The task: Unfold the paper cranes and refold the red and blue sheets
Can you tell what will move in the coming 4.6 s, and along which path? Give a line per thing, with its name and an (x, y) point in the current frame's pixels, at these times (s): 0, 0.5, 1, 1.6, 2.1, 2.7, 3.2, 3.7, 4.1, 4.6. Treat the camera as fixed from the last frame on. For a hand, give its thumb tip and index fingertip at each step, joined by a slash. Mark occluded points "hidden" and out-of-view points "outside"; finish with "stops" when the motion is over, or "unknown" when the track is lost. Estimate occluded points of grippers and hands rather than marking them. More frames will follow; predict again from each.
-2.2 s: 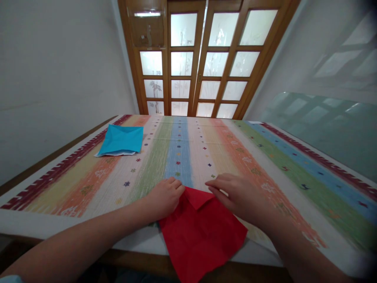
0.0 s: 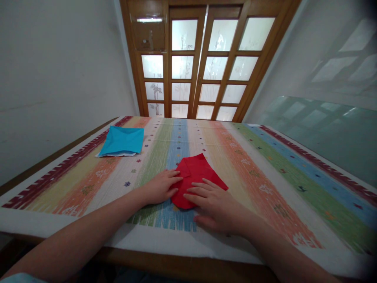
left hand: (177, 189)/(184, 180) (177, 185)/(183, 181) (181, 191)/(187, 193) (186, 205)/(193, 192) (185, 204)/(194, 196) (182, 199)/(196, 197) (183, 203)/(196, 198) (185, 205)/(197, 199) (189, 205)/(198, 198) (191, 205)/(197, 198)
right hand: (197, 217)/(185, 202) (195, 205)/(186, 203) (210, 199)/(203, 199) (201, 190)/(206, 192) (198, 185)/(201, 188) (198, 183)/(203, 187) (197, 182)/(202, 186) (201, 184)/(202, 186) stops

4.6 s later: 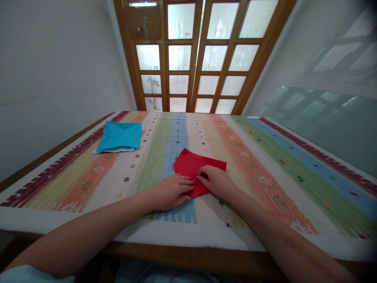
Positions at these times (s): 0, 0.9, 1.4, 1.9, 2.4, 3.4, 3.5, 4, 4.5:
left hand: (192, 198)/(197, 191) (189, 198)/(198, 191) (187, 196)/(199, 196) (187, 200)/(199, 198) (186, 202)/(201, 195) (192, 215)/(193, 205) (191, 214)/(190, 207) (184, 191)/(191, 189) (189, 195)/(195, 191)
right hand: (201, 177)/(202, 180) (198, 181)/(194, 180) stops

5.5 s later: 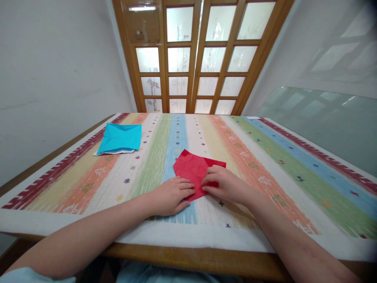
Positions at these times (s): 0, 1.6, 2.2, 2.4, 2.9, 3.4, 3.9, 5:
red origami paper: (196, 172) (199, 174) (217, 198) (218, 198) (218, 205) (192, 214) stops
left hand: (192, 204)/(198, 194) (189, 202)/(198, 195) (184, 196)/(191, 198) (182, 196)/(190, 197) (180, 191)/(184, 190) (179, 186)/(180, 181) (181, 189)/(179, 179) (180, 189)/(180, 176)

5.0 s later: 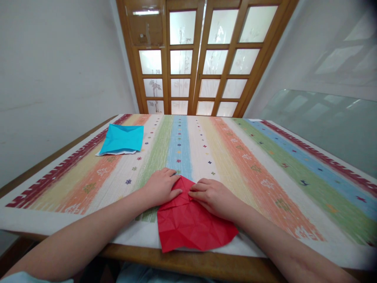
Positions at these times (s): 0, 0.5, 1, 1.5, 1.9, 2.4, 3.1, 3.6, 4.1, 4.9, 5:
right hand: (194, 198)/(189, 199) (193, 198)/(189, 199) (193, 198)/(190, 200) (193, 198)/(190, 200) (193, 198)/(190, 201) (193, 198)/(191, 202) (193, 199)/(191, 202) (192, 202)/(189, 200) (194, 195)/(189, 195) (193, 198)/(187, 178) (194, 198)/(187, 178)

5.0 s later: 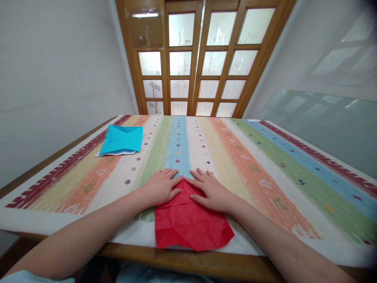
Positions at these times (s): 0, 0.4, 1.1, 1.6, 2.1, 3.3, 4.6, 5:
red origami paper: (190, 218) (190, 218) (190, 217) (190, 217) (190, 218) (193, 210) (196, 210) (196, 210)
left hand: (181, 190)/(183, 177) (181, 189)/(183, 177) (180, 190)/(183, 178) (182, 190)/(181, 177) (182, 190)/(185, 177) (180, 190)/(181, 177) (188, 198)/(193, 192) (188, 209)/(195, 193)
right hand: (192, 198)/(186, 178) (195, 196)/(188, 182) (217, 196)/(221, 204) (200, 190)/(208, 192) (202, 194)/(206, 194) (204, 184)/(202, 186) (210, 183)/(205, 184) (207, 182)/(199, 177)

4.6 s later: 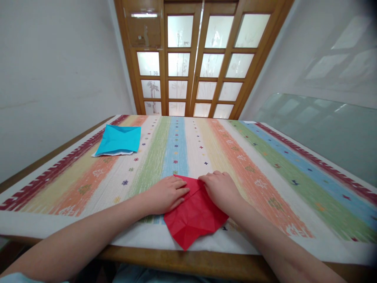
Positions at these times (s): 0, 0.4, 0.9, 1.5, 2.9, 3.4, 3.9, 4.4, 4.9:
red origami paper: (194, 211) (194, 211) (188, 202) (186, 203) stops
left hand: (185, 198)/(191, 192) (186, 209)/(192, 193) (182, 200)/(187, 183) (179, 187)/(181, 177) (179, 185)/(179, 174) (179, 186)/(178, 173) (179, 185)/(183, 179) stops
right hand: (207, 183)/(202, 185) (205, 182)/(197, 177) (200, 182)/(192, 178) (199, 184)/(194, 181) (192, 195)/(189, 197) (192, 195)/(189, 197) (192, 196)/(189, 198) (194, 194)/(188, 195) (193, 188)/(186, 189)

